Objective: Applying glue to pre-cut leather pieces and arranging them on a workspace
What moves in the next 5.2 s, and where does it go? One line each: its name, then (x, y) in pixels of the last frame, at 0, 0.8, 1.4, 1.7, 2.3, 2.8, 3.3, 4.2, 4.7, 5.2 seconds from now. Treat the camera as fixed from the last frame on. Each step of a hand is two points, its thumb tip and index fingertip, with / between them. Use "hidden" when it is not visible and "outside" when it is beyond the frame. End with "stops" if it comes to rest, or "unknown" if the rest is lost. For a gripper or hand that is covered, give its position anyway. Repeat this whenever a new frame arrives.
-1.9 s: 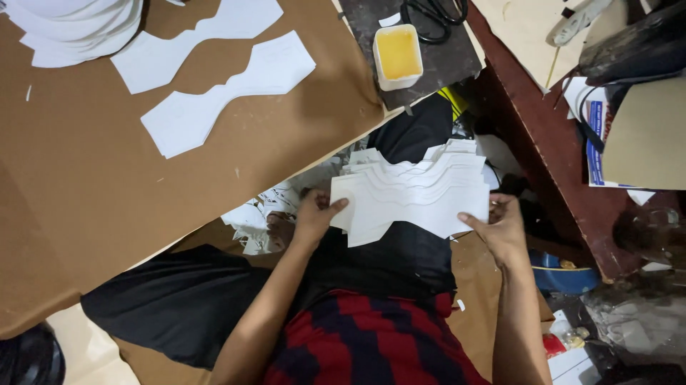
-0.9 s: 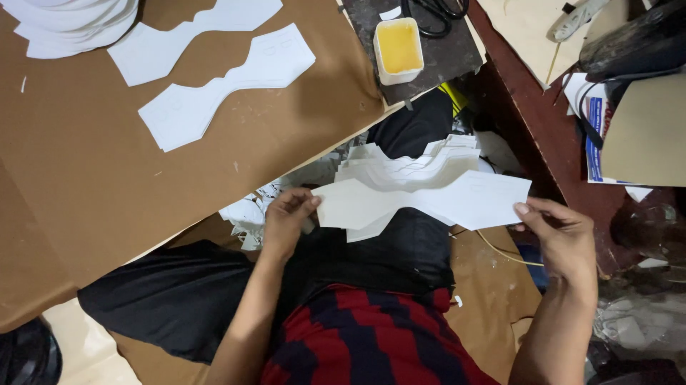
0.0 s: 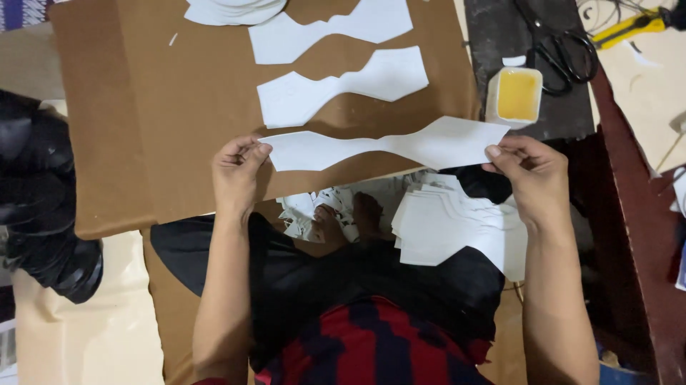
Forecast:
white bow-shaped leather piece: (377, 144) (360, 141) (357, 137) (357, 137) (357, 137) (357, 137) hidden hidden hidden hidden
white bow-shaped leather piece: (468, 235) (468, 235) (468, 235) (468, 235) (473, 236) (461, 224) (355, 141) (363, 137) stops
white bow-shaped leather piece: hidden hidden hidden hidden hidden hidden (456, 236) (464, 234) (475, 230) (474, 229)
left hand: (267, 148)/(262, 141) (280, 152)/(272, 146) (418, 223)/(402, 203) (414, 210)/(397, 201) (403, 210)/(394, 209) (358, 216)/(357, 210) (280, 158)/(271, 157) (407, 222)/(393, 202) (399, 203)/(396, 200) (389, 202)/(387, 197)
right hand: (493, 151)/(494, 145) (441, 133)/(448, 127) (562, 252)/(563, 249) (543, 260)/(556, 249) (559, 266)/(575, 271) (572, 237)/(594, 243) (436, 121)/(442, 115) (531, 251)/(550, 253) (551, 257)/(567, 262) (575, 269)/(580, 264)

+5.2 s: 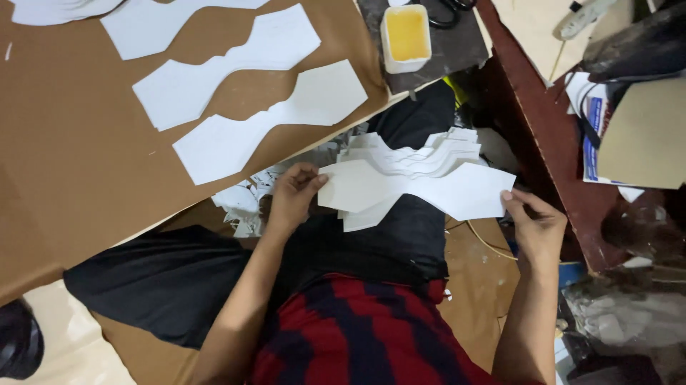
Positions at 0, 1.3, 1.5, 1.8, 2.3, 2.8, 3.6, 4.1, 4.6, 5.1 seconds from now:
white bow-shaped leather piece: (409, 185) (388, 160) (362, 154) (319, 150) (311, 177) (274, 126) (272, 120) (275, 122) (278, 132) (283, 138)
left hand: (323, 180)/(320, 175) (257, 174)/(256, 166) (228, 173)/(226, 162) (187, 172)/(183, 161) (194, 198)/(194, 193) (183, 169)/(181, 170) (197, 153)/(182, 155) (194, 152)/(195, 159) (168, 169)/(168, 169) (177, 165)/(177, 167)
right hand: (509, 198)/(512, 192) (526, 149)/(530, 146) (495, 139)/(496, 138) (451, 137)/(449, 134) (417, 151)/(416, 142) (356, 93)/(360, 88) (347, 92)/(354, 85) (346, 84)/(352, 81) (376, 94)/(375, 91) (379, 100)/(379, 100)

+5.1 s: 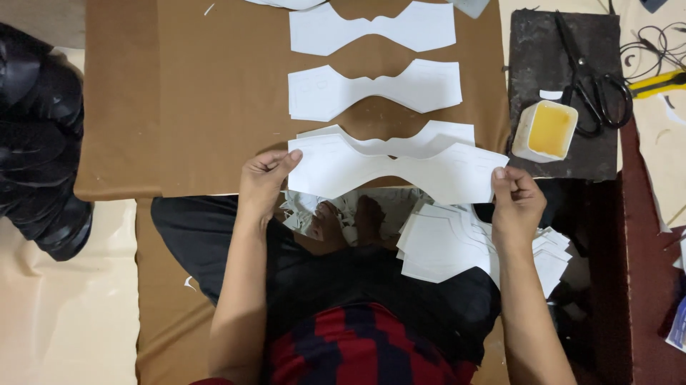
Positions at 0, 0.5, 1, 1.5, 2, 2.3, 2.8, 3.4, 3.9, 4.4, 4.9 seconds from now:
white bow-shaped leather piece: (391, 167) (387, 157) (385, 144) (391, 143) (391, 143) (391, 143) (391, 143) (391, 143) (391, 143) (391, 143) hidden
white bow-shaped leather piece: (477, 257) (477, 257) (477, 257) (477, 257) (479, 251) (481, 256) (489, 255) (495, 256) (497, 254) (405, 186) (389, 143)
left hand: (297, 155)/(294, 156) (302, 155)/(295, 157) (311, 147)/(295, 148) (403, 226)/(404, 216) (435, 240)/(414, 214) (417, 238)/(404, 211) (420, 214)/(411, 209) (417, 215)/(418, 207) (415, 211)/(418, 205) (316, 172)/(307, 171) (311, 141)/(299, 141)
right hand: (500, 171)/(498, 171) (480, 151)/(486, 149) (470, 130)/(481, 127) (587, 238)/(595, 242) (540, 272)/(555, 276) (543, 283)/(566, 281) (570, 287)/(583, 294) (594, 308)/(601, 302) (612, 304)/(621, 298) (501, 197)/(513, 189) (472, 139)/(481, 133)

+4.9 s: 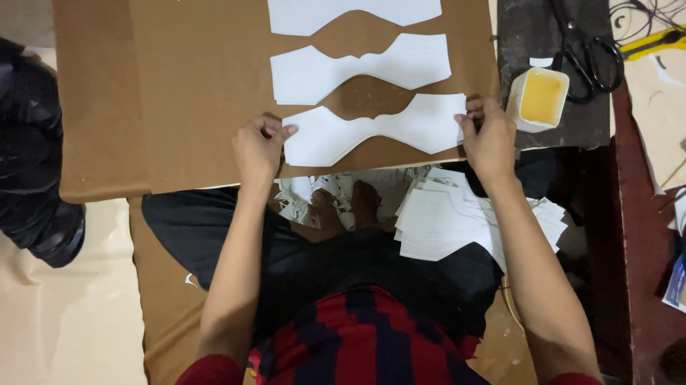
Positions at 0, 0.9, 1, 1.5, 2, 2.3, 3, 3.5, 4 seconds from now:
white bow-shaped leather piece: (473, 231) (479, 228) (478, 229) (490, 227) (455, 195) (383, 169) (497, 86) (578, 24) (621, 21)
left hand: (294, 131)/(282, 132) (426, 210)/(409, 192) (422, 210)/(406, 196) (408, 197)/(399, 197) (344, 187)/(345, 183) (290, 175)/(292, 174) (389, 93)/(385, 80) (489, 2)/(473, 2) (514, 26)/(522, 4)
right hand: (461, 116)/(469, 110) (535, 246)/(553, 239) (538, 250)/(556, 243) (575, 256)/(586, 250) (554, 212)/(558, 206) (479, 172)/(482, 161) (613, 103)/(619, 100) (652, 75)/(651, 76) (645, 131)/(656, 129)

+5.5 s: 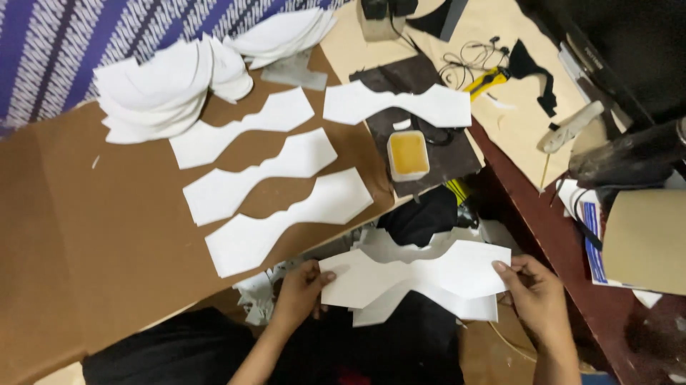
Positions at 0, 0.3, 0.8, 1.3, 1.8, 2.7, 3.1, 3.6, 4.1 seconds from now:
white bow-shaped leather piece: (413, 275) (413, 183) (401, 107) (386, 107) (386, 107) (386, 107) (386, 107) hidden hidden
white bow-shaped leather piece: hidden (414, 277) (414, 277) (414, 277) (411, 275) (414, 264) (419, 222) (405, 97) (407, 102)
left hand: (329, 275)/(326, 281) (319, 184)/(319, 186) (332, 106)/(327, 109) (358, 208)/(353, 207) (363, 274)/(348, 267) (338, 258)/(338, 264) (332, 223)/(336, 222) (334, 101)/(330, 101) (350, 117)/(337, 116)
right hand: (501, 269)/(502, 272) (510, 191)/(510, 192) (471, 109)/(479, 110) (501, 183)/(506, 183) (477, 284)/(480, 277) (503, 270)/(511, 263) (517, 231)/(521, 234) (483, 101)/(488, 106) (498, 131)/(505, 129)

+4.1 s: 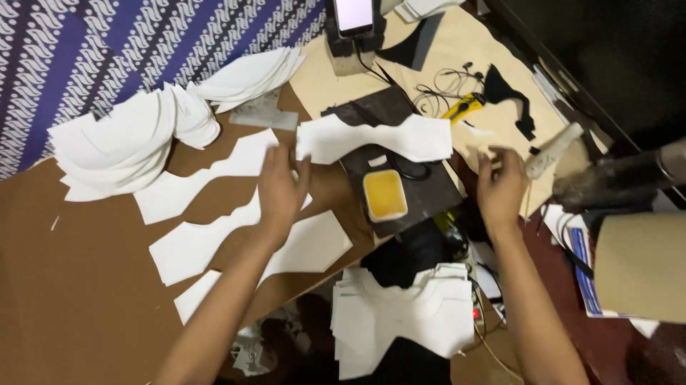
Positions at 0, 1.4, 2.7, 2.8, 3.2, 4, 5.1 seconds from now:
white bow-shaped leather piece: (401, 324) (387, 320) (369, 135) (367, 139) (352, 128) stops
white bow-shaped leather piece: hidden hidden (393, 325) (393, 325) (393, 325) (384, 313) (212, 311)
left hand: (310, 157)/(295, 157) (304, 326)/(304, 315) (288, 129)/(284, 134) (293, 129)/(289, 137) (289, 160)/(279, 169) (325, 310)/(312, 301) (148, 353)/(145, 351)
right hand: (483, 155)/(491, 151) (466, 316)/(477, 315) (450, 131)/(460, 136) (442, 131)/(453, 135) (465, 163)/(472, 157) (459, 306)/(465, 299) (308, 270)/(315, 262)

